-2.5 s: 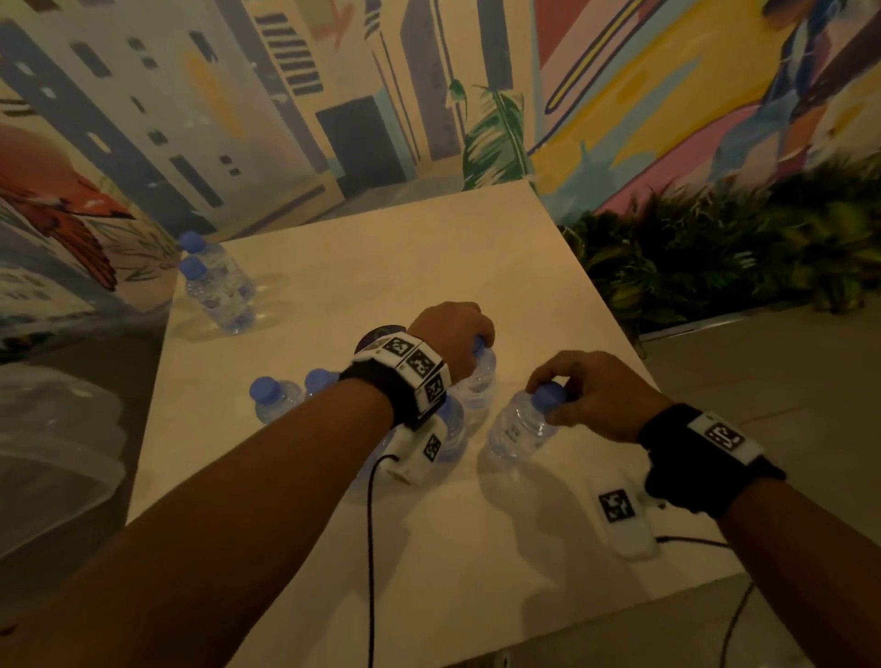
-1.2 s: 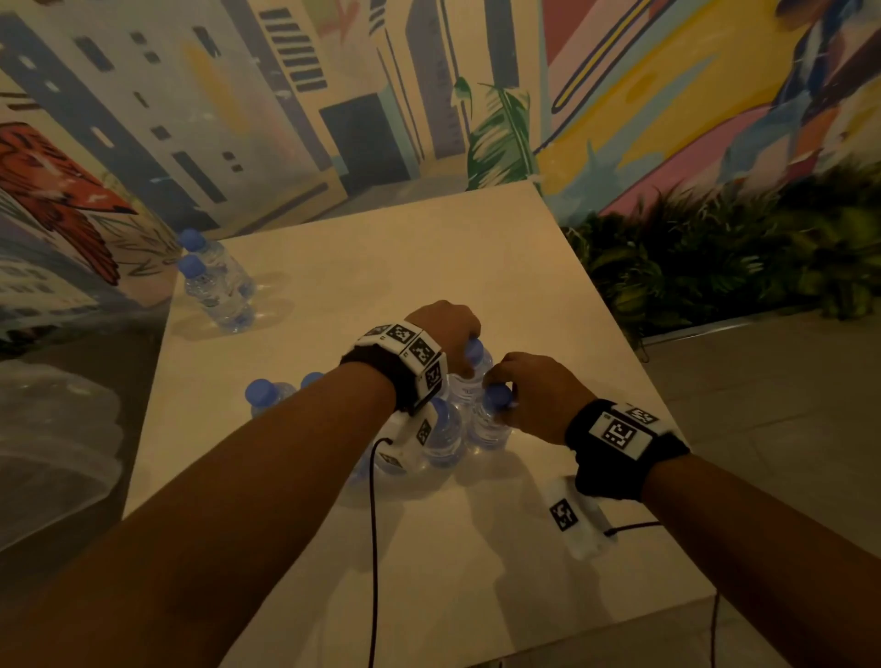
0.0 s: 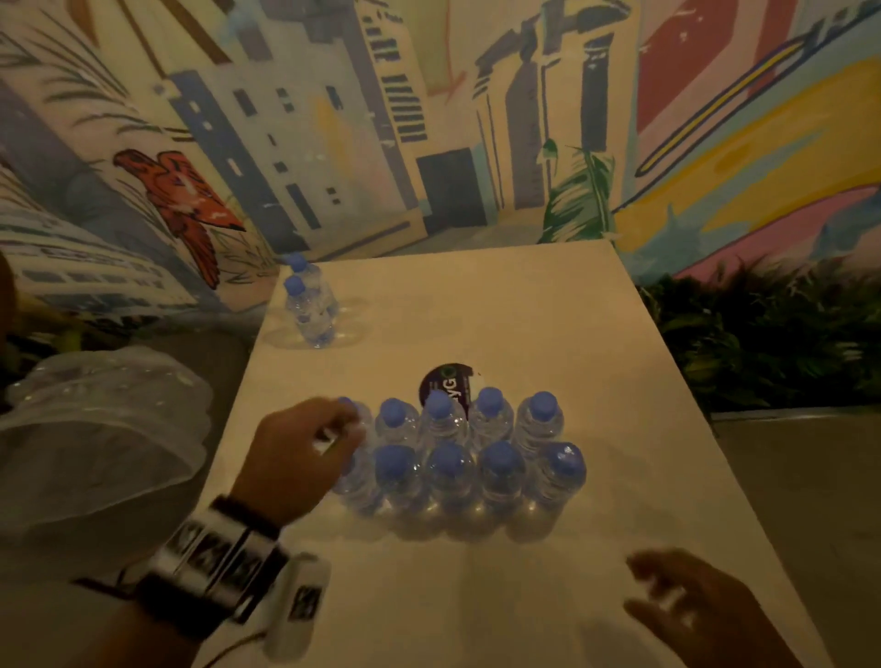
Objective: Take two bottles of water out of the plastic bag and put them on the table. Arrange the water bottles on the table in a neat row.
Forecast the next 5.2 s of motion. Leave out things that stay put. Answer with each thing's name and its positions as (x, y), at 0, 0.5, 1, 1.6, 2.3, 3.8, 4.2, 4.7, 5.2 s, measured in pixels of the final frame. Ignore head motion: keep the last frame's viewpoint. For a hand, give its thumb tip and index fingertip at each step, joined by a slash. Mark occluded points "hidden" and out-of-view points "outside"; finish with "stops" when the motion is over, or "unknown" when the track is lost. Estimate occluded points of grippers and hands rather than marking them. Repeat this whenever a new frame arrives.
small water bottle with blue cap: (358, 479) (358, 479) (358, 479) (364, 481) (304, 452) (343, 286) stops
small water bottle with blue cap: (354, 419) (354, 419) (354, 419) (343, 427) (351, 417) (377, 292) (373, 285) stops

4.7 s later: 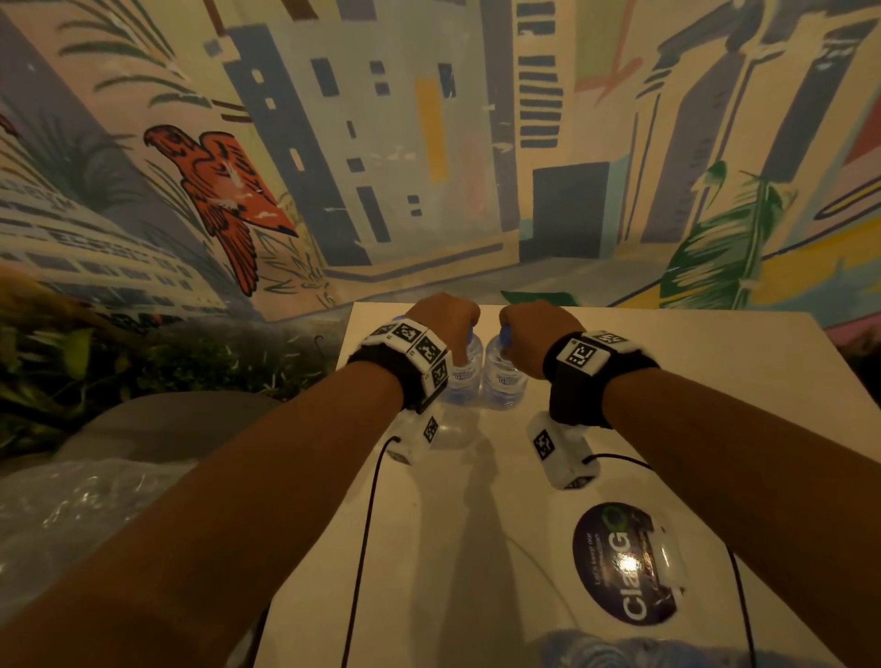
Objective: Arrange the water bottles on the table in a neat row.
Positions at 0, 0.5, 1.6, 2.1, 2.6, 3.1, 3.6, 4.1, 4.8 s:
small water bottle with blue cap: (465, 369) (464, 363) (464, 364) (467, 364) (458, 344) (450, 325) stops
small water bottle with blue cap: (504, 370) (501, 364) (501, 364) (501, 363) (502, 345) stops
small water bottle with blue cap: outside outside outside outside outside outside outside (558, 667) (457, 486)
small water bottle with blue cap: outside outside outside outside outside outside outside outside (582, 571)
left hand: (464, 353)/(464, 332) (467, 348)/(467, 325) (468, 354)/(466, 328) (469, 351)/(465, 332) (469, 343)/(472, 330) (541, 447)/(530, 418) outside outside (483, 548)/(458, 512)
right hand: (504, 339)/(510, 336) (500, 334)/(500, 327) (501, 334)/(501, 323) (505, 334)/(502, 326) (508, 363)/(507, 320) (600, 527)/(563, 449) outside outside (600, 563)/(595, 534)

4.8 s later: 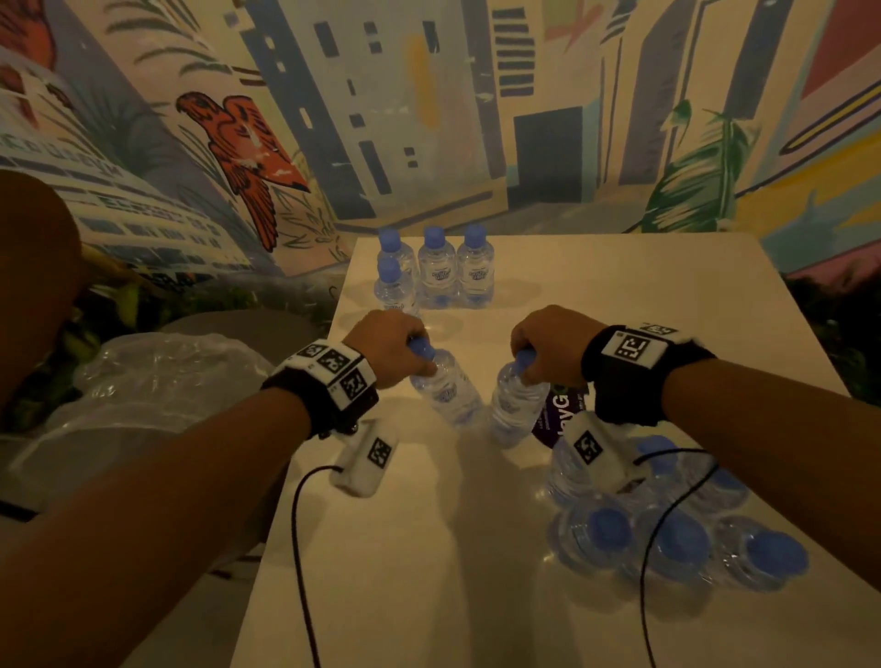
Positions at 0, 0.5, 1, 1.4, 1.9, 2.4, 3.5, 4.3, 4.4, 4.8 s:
small water bottle with blue cap: (445, 384) (456, 317) (446, 311) (444, 310) (444, 311) (442, 309) (441, 306) (423, 278) stops
small water bottle with blue cap: (518, 399) (498, 323) (480, 303) stops
left hand: (438, 367)/(423, 350) (449, 286)/(435, 280) (443, 268)/(434, 270) (441, 271)/(437, 267) (444, 270)/(441, 264) (439, 264)/(438, 262) (438, 259)/(436, 262) (463, 282)/(462, 275) (494, 328)/(487, 319) (593, 538)/(615, 495)
right hand: (519, 374)/(521, 362) (497, 288)/(494, 284) (475, 270)/(471, 269) (471, 269)/(467, 265) (474, 267)/(478, 271) (469, 262)/(469, 264) (469, 260)/(471, 261) (519, 329)/(507, 301) (550, 364)/(532, 333) (628, 472)/(597, 418)

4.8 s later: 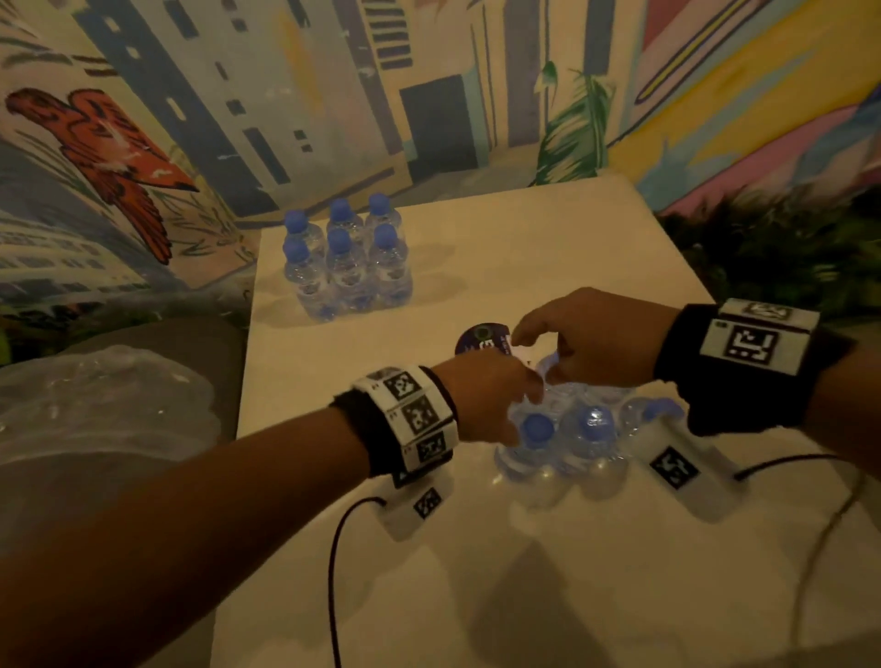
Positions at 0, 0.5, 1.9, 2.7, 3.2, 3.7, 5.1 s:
small water bottle with blue cap: (527, 441) (527, 447) (441, 251) (428, 241) stops
small water bottle with blue cap: (551, 379) (516, 384) (487, 240) (462, 225) (458, 225) (457, 223) (455, 214)
left hand: (522, 436)/(536, 399) (538, 441)/(536, 416) (437, 207)/(430, 206) (429, 202)/(425, 199) stops
right hand: (538, 371)/(508, 336) (526, 400)/(487, 373) (488, 212)/(485, 207) (455, 192)/(452, 190) (450, 199)/(452, 194) (451, 192)/(449, 190) (463, 200)/(451, 175)

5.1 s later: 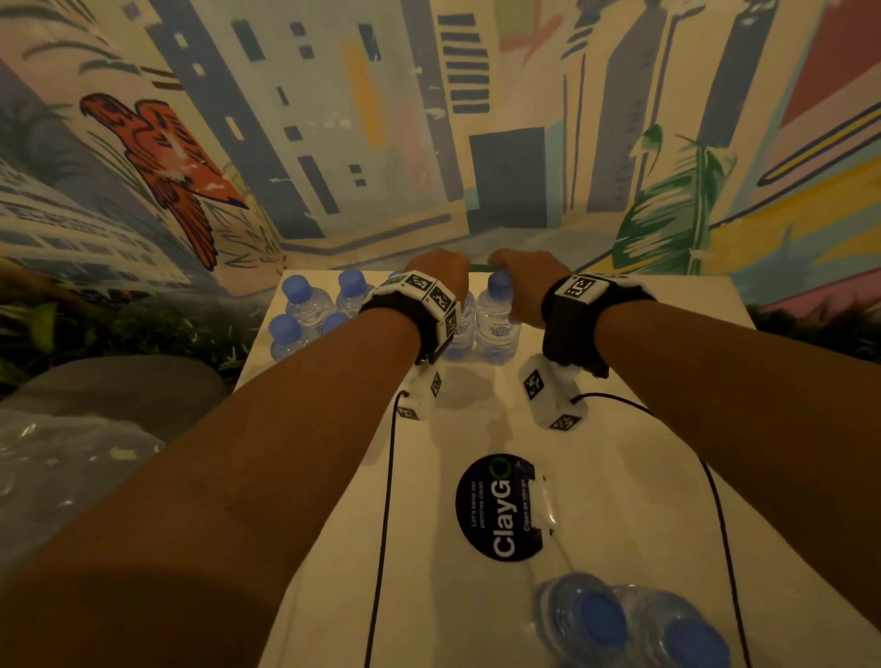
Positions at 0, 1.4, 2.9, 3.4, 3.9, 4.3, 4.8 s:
small water bottle with blue cap: (463, 328) (453, 293) stops
small water bottle with blue cap: hidden outside (460, 369) (454, 370) stops
small water bottle with blue cap: hidden outside (511, 373) (497, 367) stops
left hand: (460, 291)/(456, 283) outside (463, 325)/(455, 318) (458, 329)/(449, 322) (463, 337)/(465, 318) (453, 322)/(457, 321) (451, 326)/(458, 317)
right hand: (504, 302)/(497, 264) (617, 660)/(557, 594) (513, 352)/(514, 336) (491, 338)/(500, 317) (498, 330)/(501, 315) (493, 322)/(496, 310) (490, 320)/(497, 307)

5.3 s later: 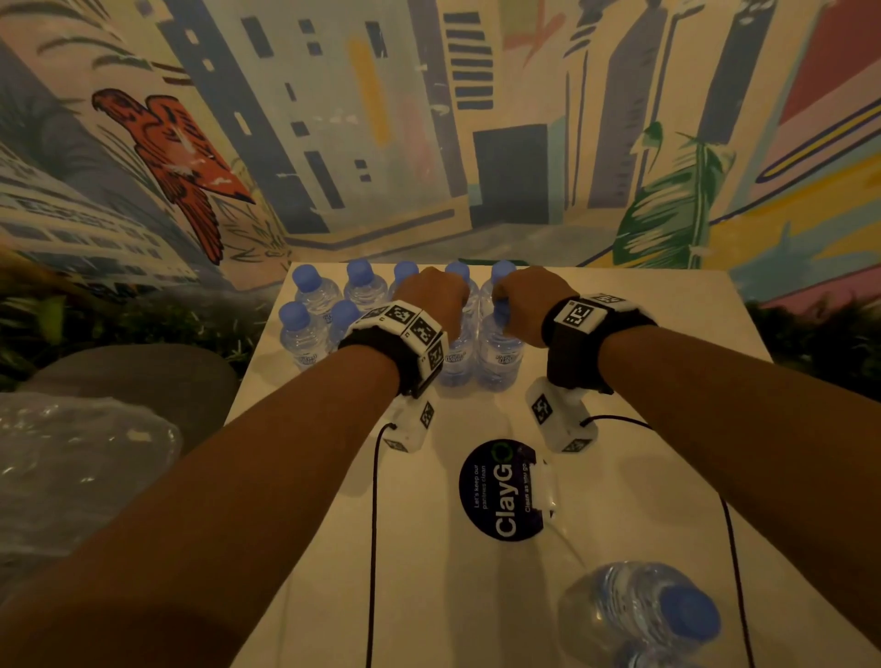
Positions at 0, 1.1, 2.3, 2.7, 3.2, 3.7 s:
small water bottle with blue cap: (498, 348) (566, 401) (566, 401) (566, 401) hidden hidden
small water bottle with blue cap: (650, 658) (650, 658) (629, 655) (569, 555) (548, 374) (540, 324)
small water bottle with blue cap: (658, 605) (658, 605) (679, 585) (699, 530) (656, 435) (633, 416)
left hand: (457, 316)/(461, 299) (561, 365)/(546, 346) outside (613, 566)/(592, 527) (577, 356)/(564, 337) (560, 292)/(561, 286)
right hand: (494, 306)/(501, 293) (678, 469)/(628, 423) (733, 610)/(697, 564) (751, 528)/(728, 488) (690, 417)/(680, 393) (664, 388)/(653, 365)

